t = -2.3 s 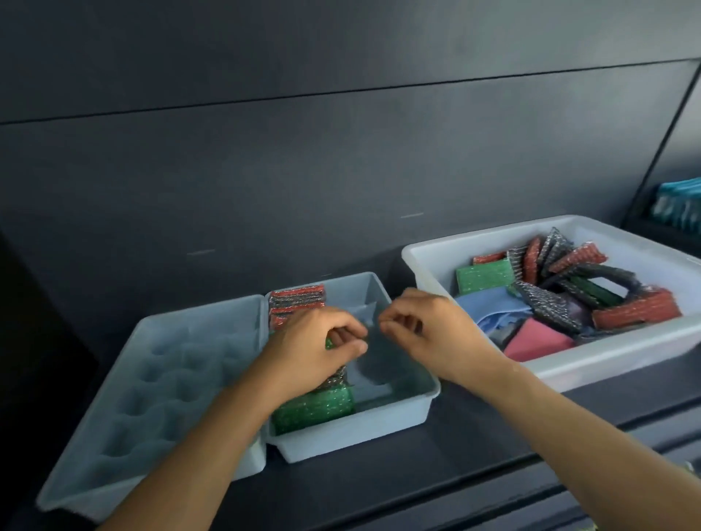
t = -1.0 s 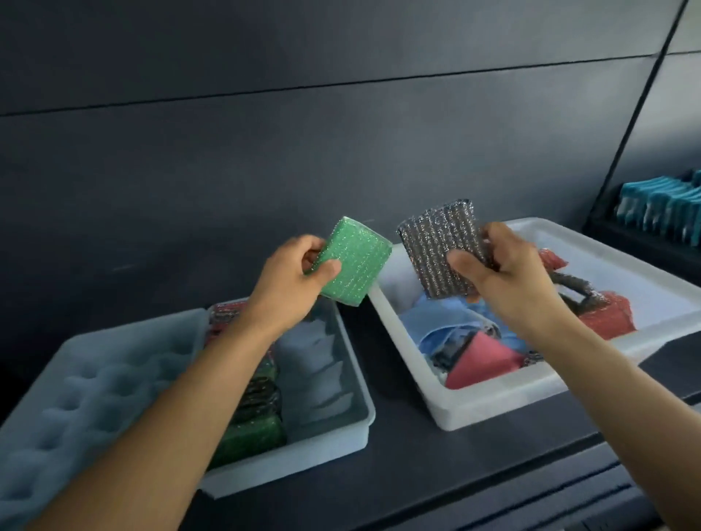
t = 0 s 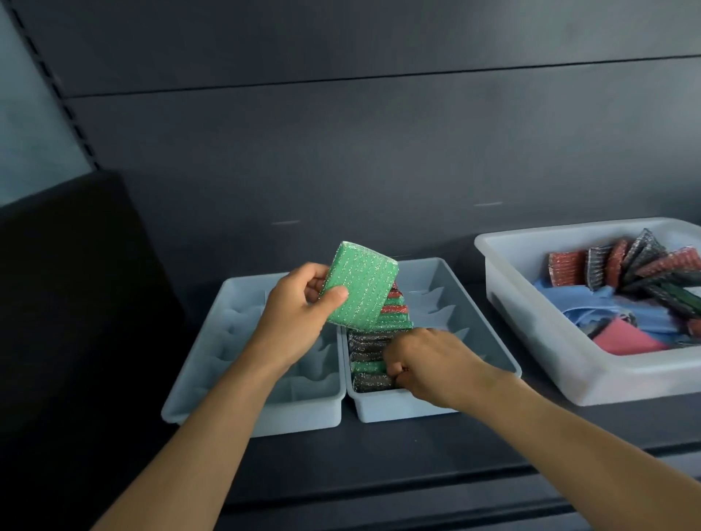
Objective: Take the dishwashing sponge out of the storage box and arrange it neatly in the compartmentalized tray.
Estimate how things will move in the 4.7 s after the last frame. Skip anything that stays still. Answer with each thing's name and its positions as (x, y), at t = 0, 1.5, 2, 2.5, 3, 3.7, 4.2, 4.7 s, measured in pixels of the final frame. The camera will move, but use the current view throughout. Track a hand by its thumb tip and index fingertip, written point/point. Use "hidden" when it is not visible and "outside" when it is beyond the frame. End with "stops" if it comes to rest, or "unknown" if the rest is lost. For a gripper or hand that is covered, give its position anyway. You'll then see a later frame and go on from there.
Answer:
green glitter sponge: (360, 285) (409, 272) (422, 274) (425, 266) stops
gray glitter sponge: (372, 382) (394, 384) stops
red glitter sponge: (566, 268) (566, 268) (566, 268) (566, 268) (580, 270) (439, 248) (429, 279) (427, 270)
gray glitter sponge: (597, 267) (597, 267) (597, 267) (598, 272) (595, 278) (552, 214) (534, 211) (421, 256)
left hand: (343, 287)/(343, 277) (415, 293)/(379, 269) (418, 284)/(389, 262) (574, 242)/(565, 235) (574, 258)/(571, 255) (419, 241)/(423, 233) (412, 268)/(417, 266) (403, 270)/(399, 267)
right hand: (404, 371)/(395, 377) (422, 262)/(415, 256) (431, 282)/(426, 247) (614, 259)/(595, 254) (621, 256)/(591, 250) (572, 201)/(585, 203) (553, 200)/(562, 197) (439, 248)/(430, 241)

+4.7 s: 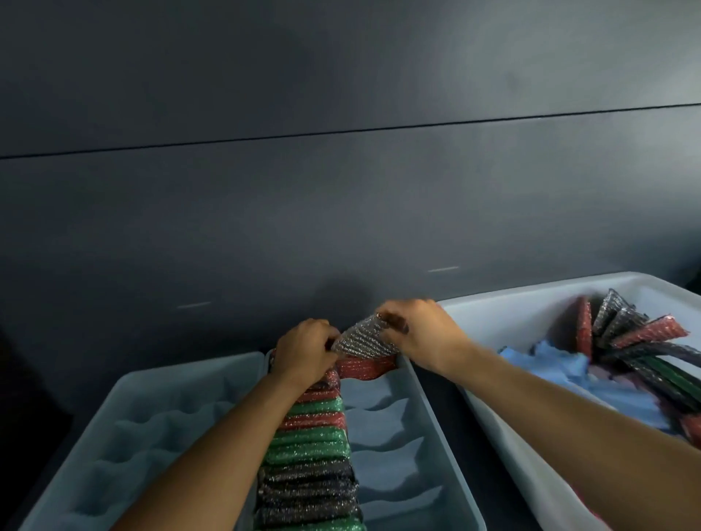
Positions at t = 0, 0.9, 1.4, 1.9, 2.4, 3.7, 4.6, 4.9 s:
gray glitter sponge: (365, 338) (355, 368) (375, 360) stops
red glitter sponge: (584, 326) (584, 326) (584, 326) (598, 320) (552, 301) (378, 384) (391, 378) (391, 378)
red glitter sponge: (651, 332) (651, 332) (651, 332) (622, 338) (616, 314) (433, 322) (386, 389) (390, 390)
gray glitter sponge: (606, 312) (606, 312) (606, 312) (606, 312) (583, 269) hidden (567, 358) (567, 358)
left hand: (347, 349)/(343, 344) (346, 353)/(350, 346) (503, 339)/(507, 327) (611, 325)/(578, 326) (536, 303)/(538, 300) (368, 372)/(367, 357) (371, 363)/(366, 347) (530, 338)/(527, 330)
right hand: (384, 329)/(374, 320) (375, 352)/(368, 352) (540, 341)/(526, 322) (670, 335)/(637, 319) (633, 295)/(644, 305) (462, 334)/(479, 323) (402, 365)/(395, 342) (566, 333)/(556, 327)

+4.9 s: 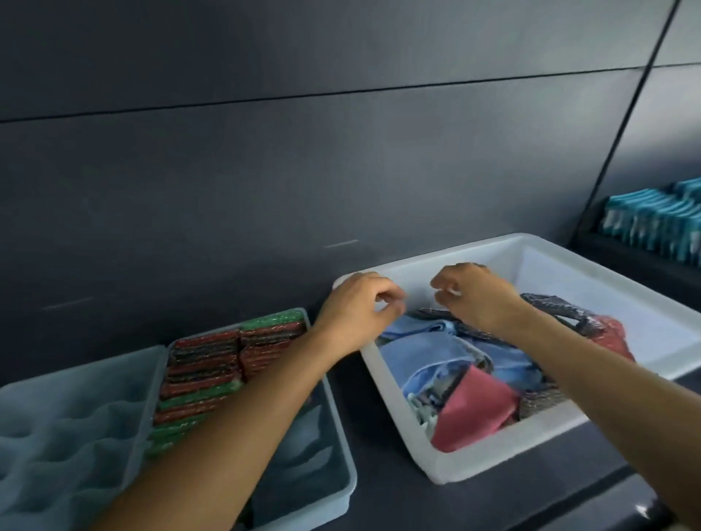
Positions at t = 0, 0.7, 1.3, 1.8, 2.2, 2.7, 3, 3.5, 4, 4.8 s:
gray glitter sponge: (430, 314) (427, 269) (269, 356) (288, 367) (280, 370) hidden hidden hidden (273, 369) (273, 369)
gray glitter sponge: (473, 331) (478, 282) (320, 293) (314, 306) (267, 330) (255, 397) (253, 398) (277, 388) stops
gray glitter sponge: (542, 401) (542, 401) (542, 401) (542, 401) (542, 401) (542, 401) (542, 401) (542, 401) (542, 401) (563, 381)
red glitter sponge: (611, 339) (611, 339) (611, 339) (611, 339) (611, 339) (611, 339) (611, 339) (611, 339) (570, 359) (552, 338)
left hand: (403, 302)/(403, 296) (419, 271)/(417, 257) (258, 354)/(264, 332) (249, 356)/(274, 345) (268, 369)/(265, 362) (244, 372)/(252, 353) (253, 373)/(257, 368) (285, 348)/(284, 333) (505, 399)/(504, 374) (549, 397)/(540, 393)
right hand: (440, 294)/(434, 290) (486, 281)/(494, 290) (346, 292)/(347, 285) (341, 305)/(341, 301) (297, 333)/(295, 322) (287, 370)/(273, 364) (280, 367)/(265, 359) (295, 369)/(293, 340) (582, 354)/(547, 347) (544, 312)/(534, 303)

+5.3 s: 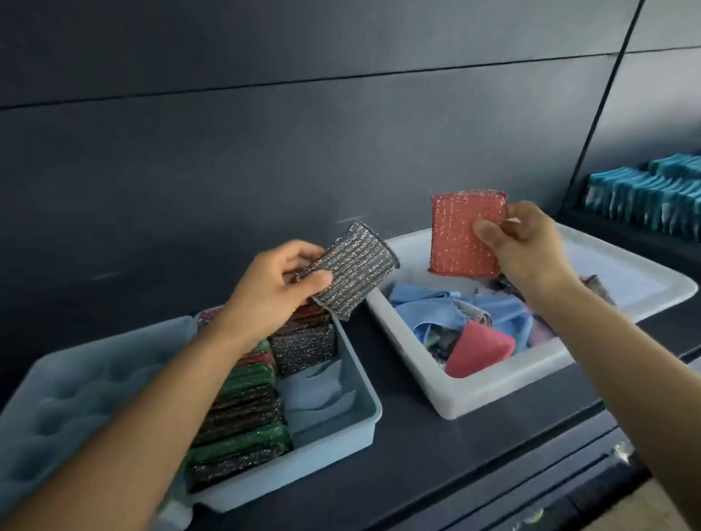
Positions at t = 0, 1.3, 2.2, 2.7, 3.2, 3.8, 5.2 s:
gray glitter sponge: (350, 270) (299, 356) (311, 341) (316, 334) stops
red glitter sponge: (468, 234) (304, 293) (293, 363) (309, 356) (321, 343) stops
gray glitter sponge: (505, 271) (505, 271) (505, 271) (505, 271) (505, 271) (514, 261) (320, 367)
gray glitter sponge: (542, 271) (542, 271) (542, 271) (542, 271) (542, 271) (549, 260) (377, 278)
left hand: (333, 274)/(334, 258) (299, 343)/(300, 332) (287, 344)/(289, 338) (295, 327)/(300, 323) (502, 269)/(504, 261) (504, 264)/(509, 262) (310, 365)/(311, 351)
right hand: (475, 217)/(488, 215) (324, 284)/(337, 272) (296, 355)/(286, 342) (328, 343)/(314, 333) (553, 267)/(544, 252) (554, 261)/(555, 259) (392, 278)/(409, 261)

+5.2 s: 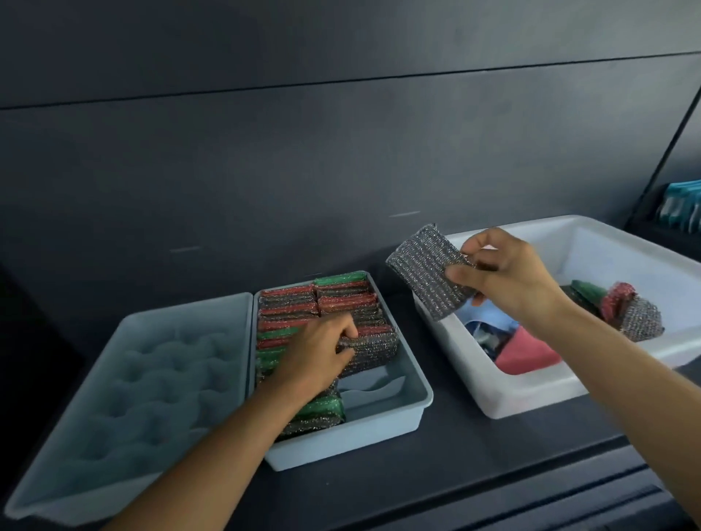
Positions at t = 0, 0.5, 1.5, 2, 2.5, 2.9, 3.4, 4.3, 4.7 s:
gray glitter sponge: (367, 351) (363, 371) (373, 346) stops
gray glitter sponge: (430, 272) (372, 336) (373, 358) stops
red glitter sponge: (617, 301) (617, 301) (617, 301) (617, 301) (598, 306) (523, 260) (370, 332) (376, 373) (370, 371)
gray glitter sponge: (641, 319) (641, 319) (641, 319) (641, 319) (632, 331) (587, 273) (482, 259) (405, 298) (371, 384)
left hand: (358, 349)/(359, 336) (350, 360)/(348, 344) (407, 318)/(408, 310) (608, 288)/(602, 285) (589, 309)/(597, 303) (516, 272)/(521, 223) (356, 330)/(367, 302) (367, 369)/(364, 364) (351, 340)/(359, 359)
right hand: (447, 272)/(464, 257) (397, 340)/(399, 329) (423, 318)/(417, 300) (668, 278)/(631, 267) (659, 324)/(624, 302) (592, 265)/(578, 251) (493, 254)/(498, 234) (426, 305)/(433, 284) (386, 377)/(384, 362)

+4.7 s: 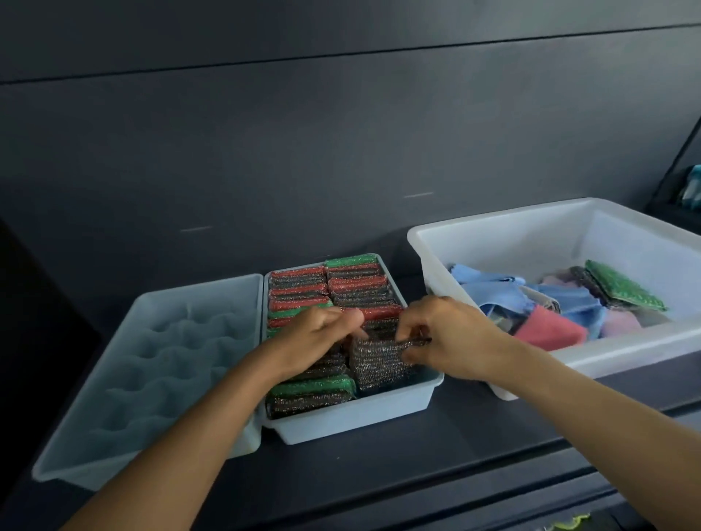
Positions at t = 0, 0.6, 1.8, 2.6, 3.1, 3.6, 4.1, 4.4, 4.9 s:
gray glitter sponge: (588, 285) (588, 285) (608, 270) (420, 258) (323, 285) (347, 302) (382, 337) (417, 311) (385, 376)
green glitter sponge: (624, 286) (624, 286) (636, 272) (510, 232) (399, 364) (383, 381) (382, 403) stops
left hand: (363, 318)/(370, 337) (379, 361)/(374, 349) (601, 266)/(600, 269) (406, 244)/(409, 252) (308, 269)/(314, 285) (334, 291)/(333, 307) (380, 323)/(379, 295) (372, 371)/(374, 361) (356, 366)/(370, 363)
right hand: (398, 355)/(396, 340) (394, 366)/(388, 340) (633, 279)/(619, 279) (508, 218)/(511, 233) (393, 350)/(385, 330) (384, 380)/(375, 351) (382, 330)/(375, 293) (427, 306)/(424, 294) (395, 376)/(378, 344)

